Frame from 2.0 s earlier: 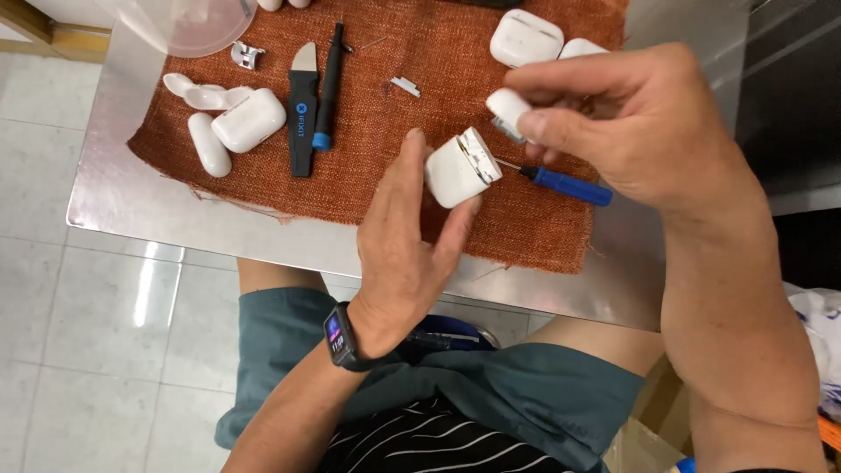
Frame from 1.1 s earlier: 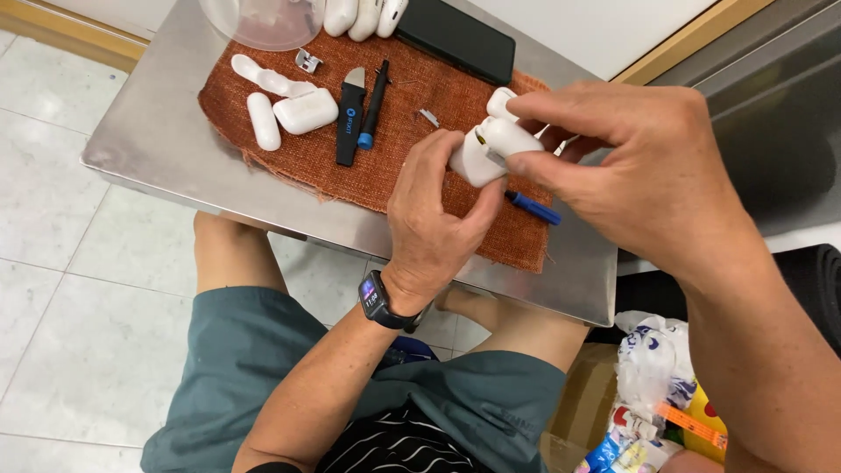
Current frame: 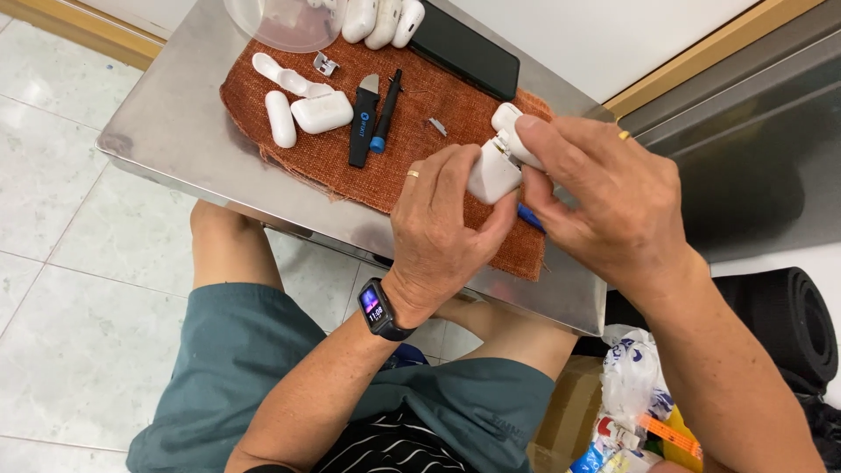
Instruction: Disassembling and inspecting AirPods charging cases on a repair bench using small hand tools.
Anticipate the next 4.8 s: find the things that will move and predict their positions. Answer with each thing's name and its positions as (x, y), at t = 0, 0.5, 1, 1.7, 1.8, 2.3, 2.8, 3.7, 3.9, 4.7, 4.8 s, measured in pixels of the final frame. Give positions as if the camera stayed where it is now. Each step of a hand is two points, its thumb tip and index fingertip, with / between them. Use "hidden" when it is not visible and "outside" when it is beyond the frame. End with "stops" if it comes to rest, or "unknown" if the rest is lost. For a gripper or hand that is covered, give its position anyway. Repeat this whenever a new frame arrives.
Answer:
white AirPods case body: (494, 173) (495, 173) (492, 172) (492, 169) (492, 167) (509, 157) (507, 165) (421, 165) (419, 169) (428, 172) (430, 173)
white AirPods case lid with hinge: (522, 143) (528, 148) (535, 150) (540, 147) (542, 144) (556, 130) (551, 136) (451, 184) (454, 180) (447, 178) (447, 180)
left hand: (501, 175)/(474, 150) (506, 176)/(474, 153) (504, 174)/(470, 150) (494, 172)/(471, 148) (495, 170)/(469, 149) (507, 168)/(485, 138) (508, 170)/(484, 145) (429, 181)/(403, 141) (427, 186)/(408, 149) (439, 188)/(413, 151) (439, 187)/(414, 153)
right hand: (545, 145)/(526, 126) (545, 147)/(531, 138) (525, 151)/(558, 114) (529, 161)/(544, 134) (532, 159)/(545, 133) (554, 138)/(555, 116) (546, 149)/(563, 123) (462, 184)/(454, 176) (469, 176)/(460, 169) (455, 173)/(456, 162) (455, 177)/(459, 164)

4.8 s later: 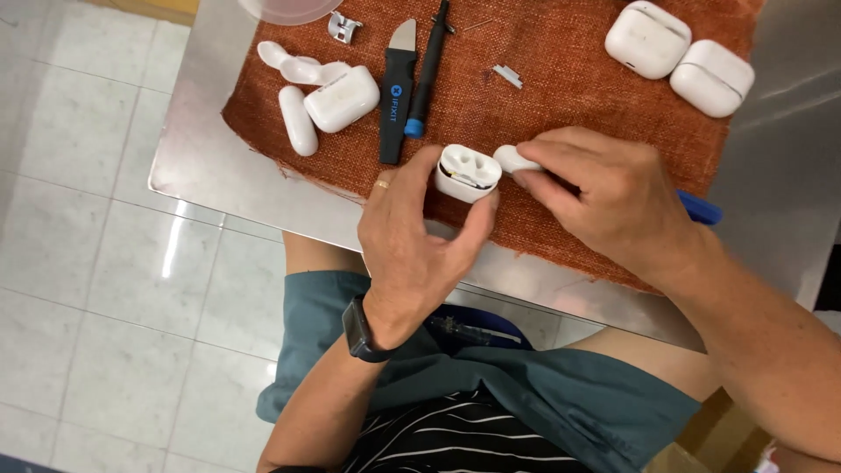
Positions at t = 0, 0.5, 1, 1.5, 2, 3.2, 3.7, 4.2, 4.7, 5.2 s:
white AirPods case body: (468, 175) (480, 186) (481, 208) (473, 220) (480, 213) (489, 208) (499, 200) (623, 81) (602, 100) (572, 125)
white AirPods case lid with hinge: (515, 160) (516, 156) (516, 156) (516, 156) (516, 156) (516, 156) (516, 156) (516, 156) (513, 165) (511, 134)
left hand: (486, 190)/(439, 153) (498, 209)/(449, 169) (473, 207)/(480, 186) (462, 208)/(462, 218) (463, 200)/(467, 197) (462, 228)/(470, 201) (466, 223)/(470, 181) (484, 166)/(495, 128) (514, 184)/(533, 153) (517, 156)/(548, 93)
right hand: (515, 169)/(519, 149) (493, 217)/(495, 163) (497, 218)/(488, 169) (478, 233)/(467, 190) (489, 225)/(482, 175) (469, 218)/(495, 192) (480, 206)/(498, 177) (599, 108)/(613, 61) (577, 133)/(613, 62) (560, 157)/(574, 86)

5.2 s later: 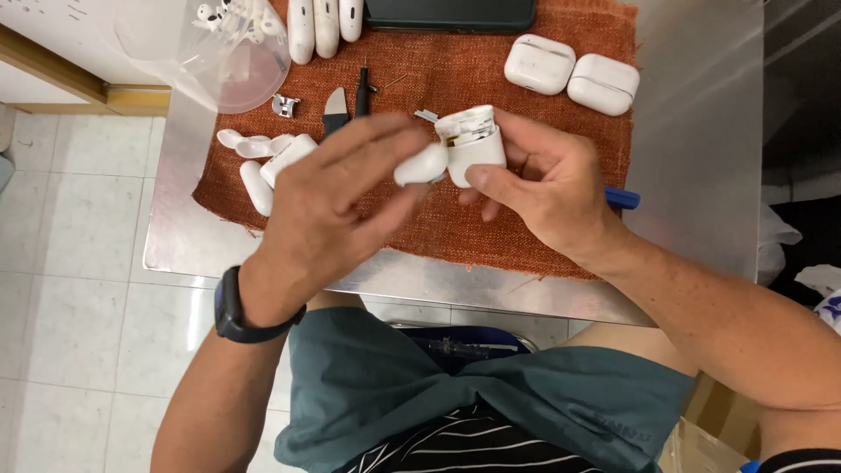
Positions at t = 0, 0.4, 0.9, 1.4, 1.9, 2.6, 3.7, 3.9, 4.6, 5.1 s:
white AirPods case body: (473, 148) (471, 169) (470, 169) (472, 166) (472, 166) (473, 162) (477, 168) (470, 175) (461, 184) (459, 186)
white AirPods case lid with hinge: (422, 166) (447, 132) (436, 131) (434, 140) (430, 148) (425, 144) (421, 160) (416, 164) (413, 160) (413, 156)
left hand: (424, 183)/(427, 132) (457, 152)/(464, 98) (454, 145)/(470, 101) (454, 160)/(454, 133) (454, 162)/(451, 142) (459, 162)/(448, 138) (433, 180)/(445, 128) (430, 187)/(436, 136) (426, 181)/(419, 146) (419, 176)/(416, 131)
right hand: (468, 176)/(468, 116) (462, 196)/(463, 121) (460, 202)/(466, 121) (457, 198)/(471, 118) (457, 196)/(471, 117) (456, 194)/(477, 110) (454, 190)/(475, 124) (455, 195)/(469, 135) (450, 207)/(446, 140) (460, 203)/(448, 138)

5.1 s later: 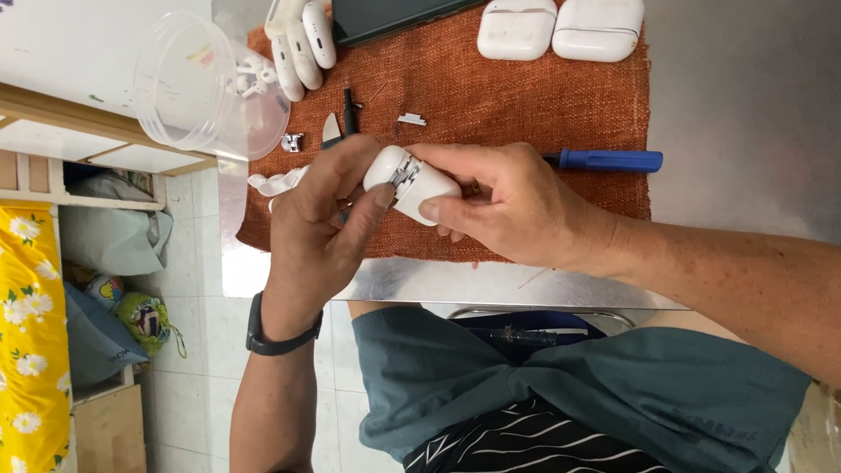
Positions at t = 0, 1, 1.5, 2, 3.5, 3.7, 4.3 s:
white AirPods case body: (426, 192) (426, 209) (424, 218) (425, 211) (423, 215) (425, 217) (439, 191)
white AirPods case lid with hinge: (386, 168) (394, 191) (391, 200) (397, 192) (391, 201) (393, 205) (421, 168)
left hand: (386, 190)/(375, 147) (388, 224)/(380, 176) (389, 223)/(378, 186) (381, 221)/(380, 175) (380, 229)/(382, 186) (398, 232)/(385, 189) (411, 190)/(410, 153)
right hand: (427, 210)/(408, 145) (424, 225)/(404, 156) (424, 238)/(396, 162) (423, 225)/(404, 152) (427, 233)/(405, 157) (421, 235)/(403, 176) (446, 127)/(386, 180)

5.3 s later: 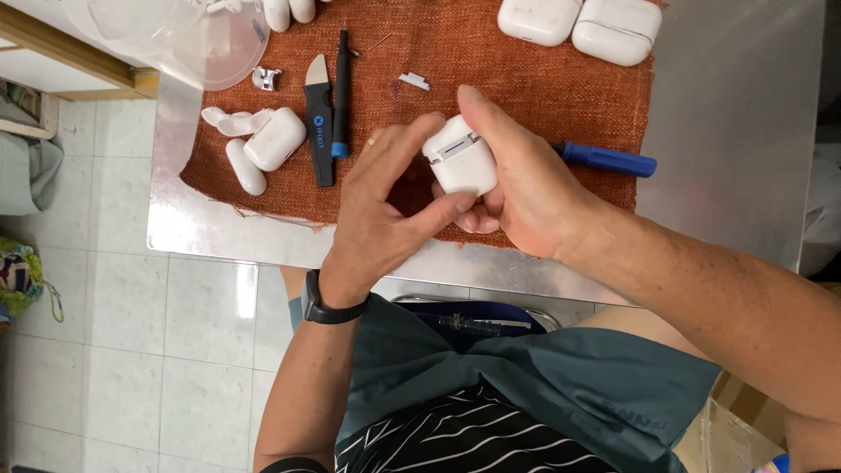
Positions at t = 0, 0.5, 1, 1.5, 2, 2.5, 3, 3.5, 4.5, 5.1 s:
white AirPods case body: (465, 167) (464, 169) (470, 175) (469, 175) (465, 181) (461, 194) (466, 182) (467, 184) (438, 189) (435, 188)
white AirPods case lid with hinge: (448, 137) (446, 139) (453, 150) (452, 151) (442, 153) (439, 169) (446, 162) (456, 162) (421, 161) (426, 158)
left hand: (471, 189)/(441, 120) (468, 187)/(442, 128) (474, 197)/(449, 132) (473, 197)/(444, 127) (436, 179)/(433, 143) (435, 198)/(423, 167) (466, 210)/(428, 147) (482, 206)/(436, 149) (460, 201)/(424, 139) (458, 179)/(403, 138)
right hand: (464, 88)/(436, 156) (461, 93)/(435, 166) (462, 116)/(418, 134) (454, 112)/(412, 133) (477, 101)/(416, 121) (465, 133)/(418, 123) (454, 135)/(412, 142) (456, 132)/(419, 150) (425, 220)/(417, 112) (446, 173)/(405, 132)

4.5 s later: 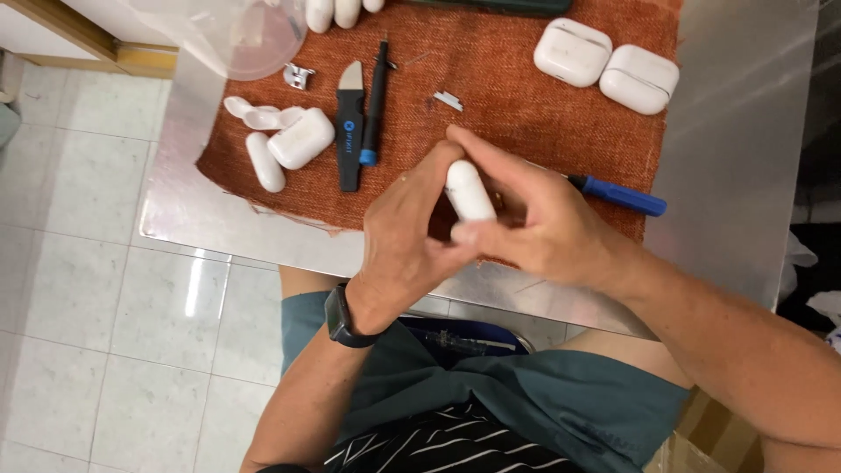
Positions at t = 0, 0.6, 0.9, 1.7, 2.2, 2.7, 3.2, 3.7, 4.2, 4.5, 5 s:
white AirPods case body: (474, 204) (470, 203) (478, 201) (477, 195) (482, 198) (468, 187) (467, 179) (474, 174) (472, 172) (472, 173) (478, 164)
white AirPods case lid with hinge: (461, 175) (464, 172) (473, 166) (469, 160) (469, 163) (459, 155) (437, 160) (453, 145) (455, 134) (457, 132) (463, 125)
left hand: (496, 218)/(465, 154) (492, 196)/(450, 151) (504, 195)/(462, 147) (510, 219)/(469, 138) (514, 223)/(462, 138) (479, 200)/(453, 132) (436, 184)/(432, 136) (442, 169)/(458, 122) (442, 141)/(449, 118) (444, 139)/(451, 109) (444, 155)/(456, 106)
right hand: (461, 233)/(461, 128) (485, 189)/(441, 145) (488, 173)/(447, 149) (489, 161)/(442, 145) (488, 167)/(454, 155) (461, 198)/(434, 158) (456, 204)/(445, 141) (463, 188)/(438, 158) (465, 184)/(437, 158) (470, 181)/(441, 171) (473, 173)/(444, 146)

